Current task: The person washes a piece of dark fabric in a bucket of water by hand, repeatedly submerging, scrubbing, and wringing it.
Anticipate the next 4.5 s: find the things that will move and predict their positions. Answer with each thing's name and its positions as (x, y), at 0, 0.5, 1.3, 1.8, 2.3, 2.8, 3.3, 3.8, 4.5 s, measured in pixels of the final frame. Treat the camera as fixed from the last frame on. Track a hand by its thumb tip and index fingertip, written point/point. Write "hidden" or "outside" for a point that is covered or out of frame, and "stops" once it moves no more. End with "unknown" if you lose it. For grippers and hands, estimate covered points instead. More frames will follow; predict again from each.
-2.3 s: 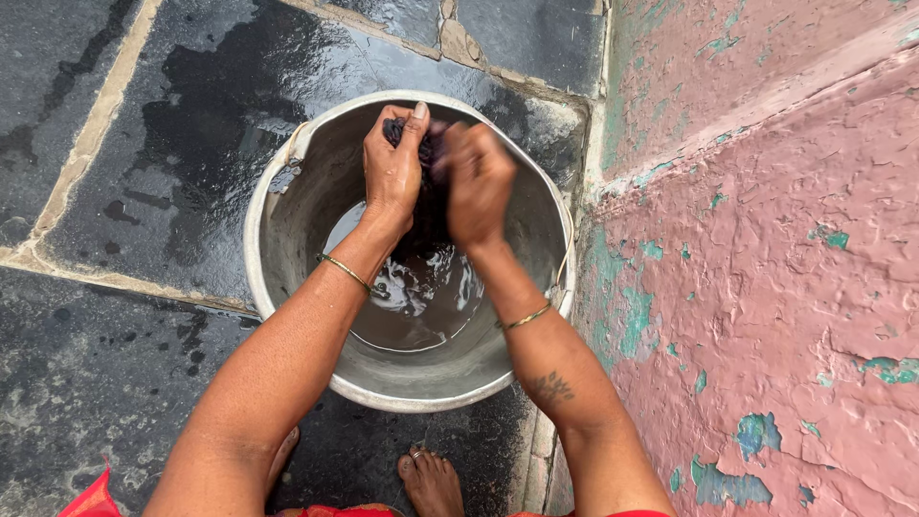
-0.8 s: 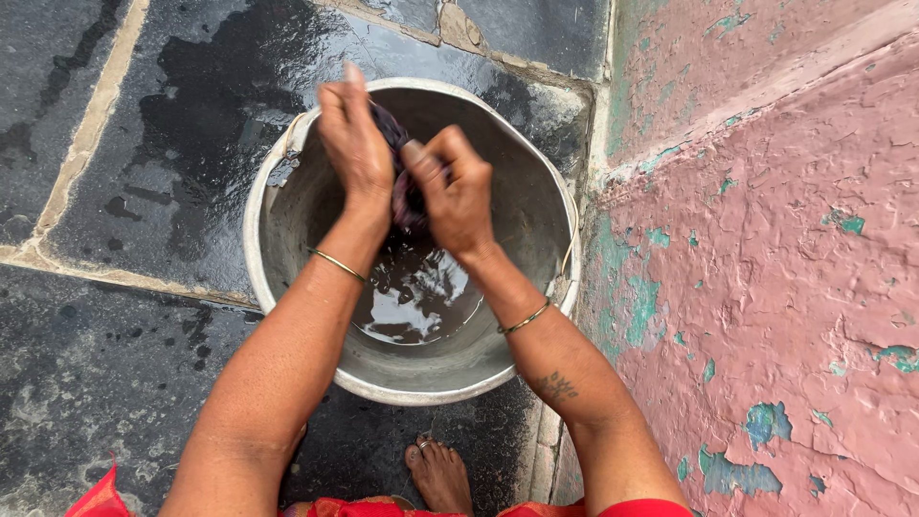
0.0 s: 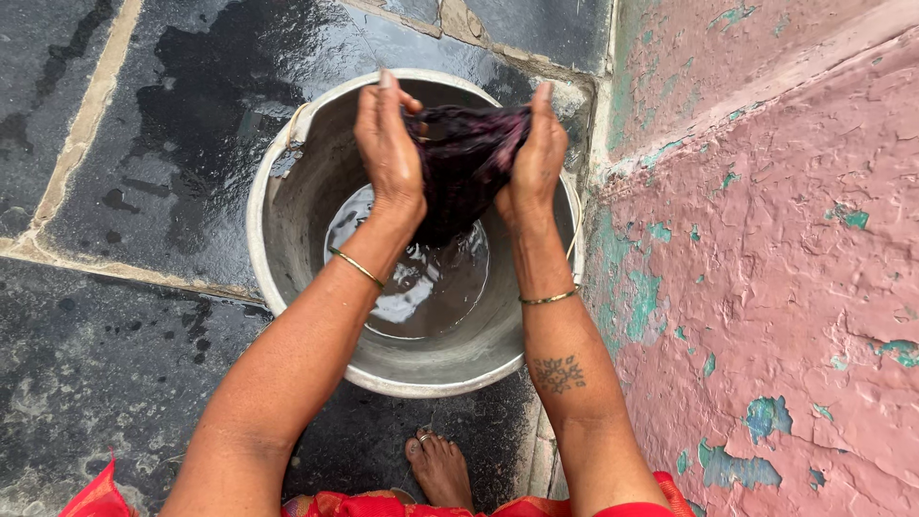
dark purple patterned cloth: (459, 165) (482, 167) (456, 158) (498, 154) (442, 192) (477, 161) (457, 175) (499, 158) (444, 180)
left hand: (381, 78)/(405, 105) (453, 116)/(464, 151) (425, 72)/(439, 87) (451, 131)/(448, 124) (423, 109)/(420, 124) (469, 125)/(468, 126) (466, 120)/(444, 110) (468, 146)/(442, 146) (437, 94)/(447, 137)
right hand: (552, 87)/(528, 130) (519, 91)/(504, 136) (477, 115)/(498, 104) (574, 94)/(576, 77) (446, 121)/(444, 146) (522, 88)/(495, 111) (482, 106)/(469, 131) (613, 101)/(586, 88) (465, 116)/(445, 143)

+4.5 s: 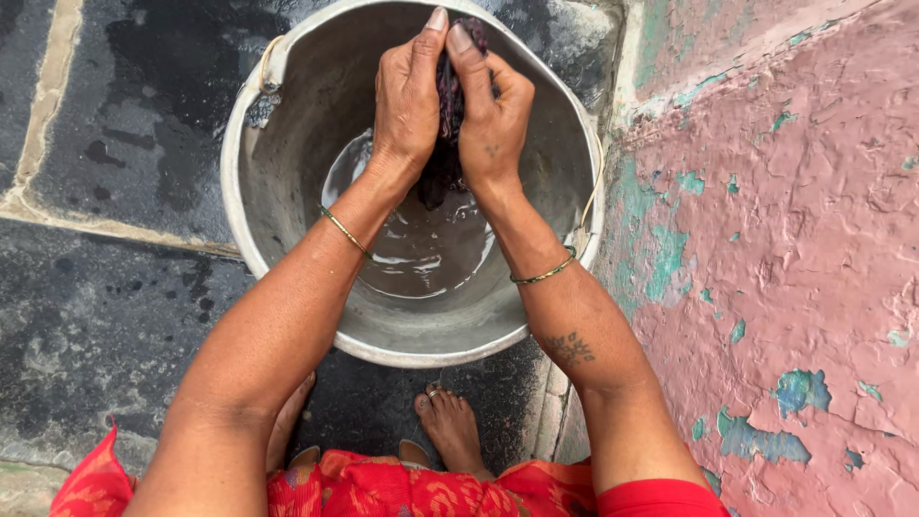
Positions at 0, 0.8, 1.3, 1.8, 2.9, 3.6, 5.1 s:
dark purple patterned cloth: (447, 126) (491, 90) (426, 103) (493, 75) (437, 79) (492, 105) (420, 165)
left hand: (436, 18)/(449, 73) (505, 108)/(469, 78) (376, 7)/(412, 6) (524, 82)/(485, 96) outside/(367, 25) (492, 52)/(485, 68) (386, 125)/(390, 108)
right hand: (470, 46)/(447, 81) (580, 11)/(543, 42) (467, 47)/(474, 85) (551, 6)/(533, 44) (507, 32)/(496, 33) (565, 8)/(544, 23) (447, 109)/(450, 98)

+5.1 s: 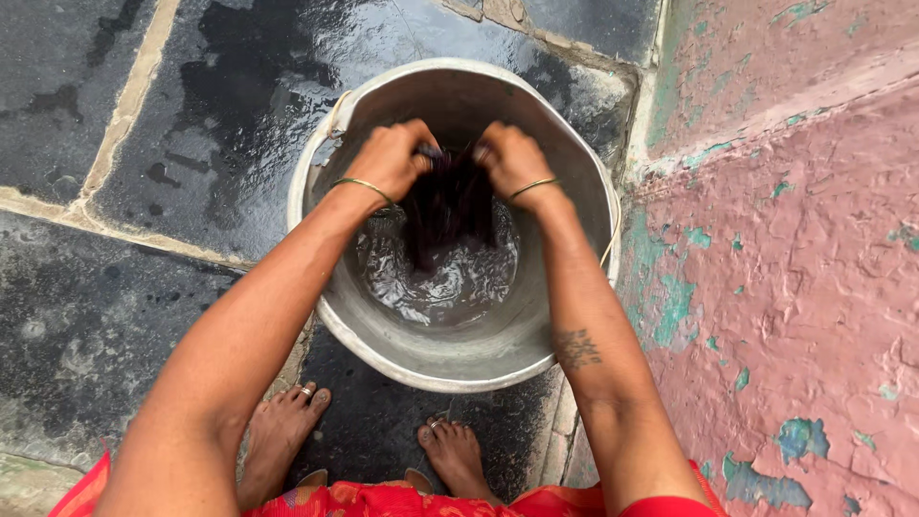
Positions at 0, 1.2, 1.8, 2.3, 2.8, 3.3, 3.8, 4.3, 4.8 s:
dark purple patterned cloth: (449, 201) (432, 152) (509, 143) (442, 128) (464, 132) (462, 139) (452, 136) (452, 141) (488, 131)
left hand: (423, 165)/(428, 150) (351, 46)/(343, 11) (424, 105)/(405, 84) (433, 84)/(390, 87) (439, 90)/(395, 81) (423, 96)/(433, 84) (414, 61)/(421, 64) (447, 94)/(408, 55) (442, 104)/(429, 101)
right hand: (478, 154)/(480, 144) (508, 134)/(506, 121) (688, 54)/(673, 60) (452, 141)/(483, 86) (513, 102)/(517, 90) (510, 101)/(513, 94) (493, 114)/(519, 82) (490, 132)/(508, 93) (520, 74)/(541, 53)

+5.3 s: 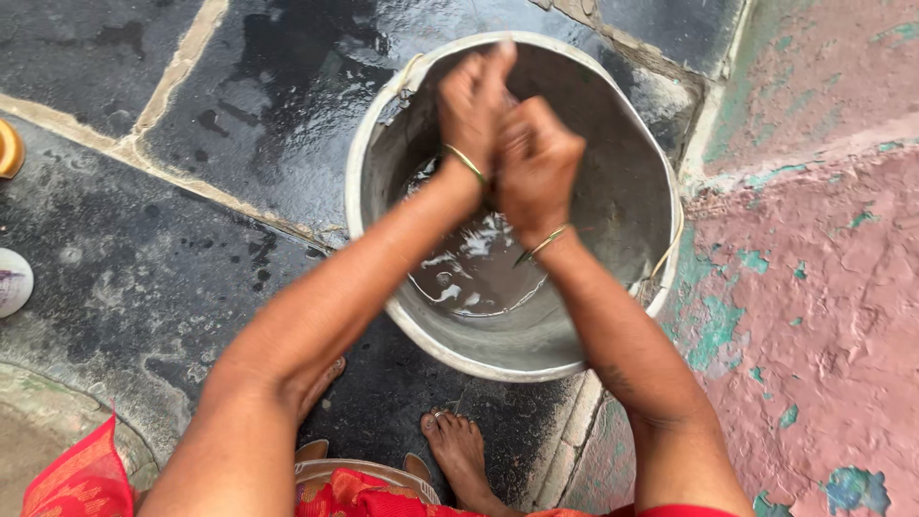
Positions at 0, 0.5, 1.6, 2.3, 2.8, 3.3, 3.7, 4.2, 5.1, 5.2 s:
dark purple patterned cloth: (495, 180) (585, 117) (553, 116) (596, 126) (535, 148) (598, 114) (506, 138) (564, 147) (595, 116) (592, 127)
left hand: (501, 45)/(494, 98) (578, 88)/(584, 109) (514, 50)/(515, 33) (601, 126)/(585, 123) (504, 43)/(512, 69) (552, 66)/(520, 106) (487, 40)/(495, 74) (551, 99)/(545, 103) (575, 143)/(548, 116) (554, 140)/(534, 119)
right hand: (513, 108)/(515, 133) (627, 65)/(603, 115) (636, 69)/(604, 87) (634, 70)/(596, 87) (527, 136)/(546, 81) (688, 47)/(699, 35) (511, 101)/(522, 112) (576, 83)/(580, 86) (677, 48)/(679, 32) (722, 49)/(741, 13)

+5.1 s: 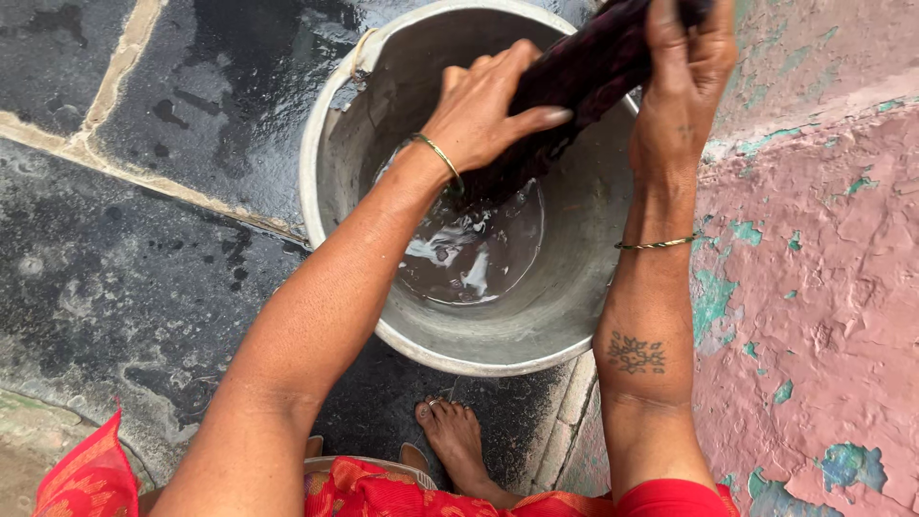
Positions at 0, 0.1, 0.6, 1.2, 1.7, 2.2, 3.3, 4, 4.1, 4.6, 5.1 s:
dark purple patterned cloth: (574, 86) (572, 98) (469, 119) (503, 121) (493, 123) (526, 142) (464, 91) (516, 125) (514, 126) (527, 124) (573, 96)
left hand: (554, 117)/(524, 88) (532, 114)/(510, 91) outside/(455, 38) (506, 21)/(517, 53) outside/(485, 18) (536, 39)/(503, 72) (464, 11)/(471, 52) (498, 74)/(504, 52) (503, 90)/(512, 58) (533, 46)/(509, 73) (531, 66)/(503, 82)
right hand: (660, 4)/outside (710, 3)/outside (513, 58)/(495, 74) (554, 15)/(540, 37) (488, 66)/(509, 30) (527, 64)/(534, 62) (463, 51)/(479, 69) (526, 97)/(549, 70) (519, 115)/(543, 48) (534, 61)/(553, 52) outside

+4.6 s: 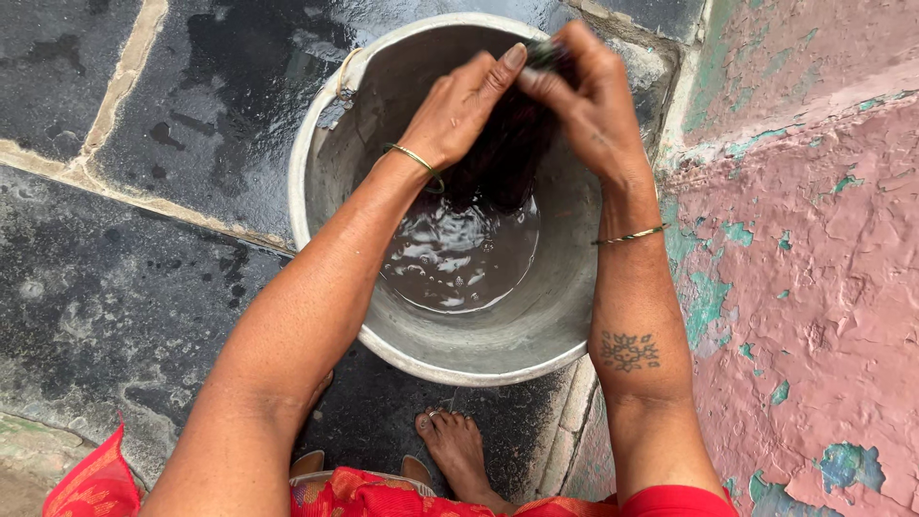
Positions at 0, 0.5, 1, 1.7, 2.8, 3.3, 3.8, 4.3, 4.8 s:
dark purple patterned cloth: (514, 136) (558, 107) (453, 135) (491, 134) (529, 100) (458, 144) (499, 121) (506, 135) (544, 118)
left hand: (516, 61)/(495, 87) (517, 80)/(491, 95) (443, 33)/(465, 45) (498, 24)/(493, 43) (482, 31)/(474, 24) (445, 24)/(457, 69) (491, 28)/(479, 72) (525, 63)/(480, 63) (482, 127)/(475, 101)
right hand: (517, 75)/(535, 66) (683, 3)/outside (452, 75)/(467, 101) (484, 98)/(492, 58) (615, 17)/outside (456, 79)/(464, 106) (531, 35)/(518, 67) (548, 58)/(544, 55) (628, 43)/(631, 37)

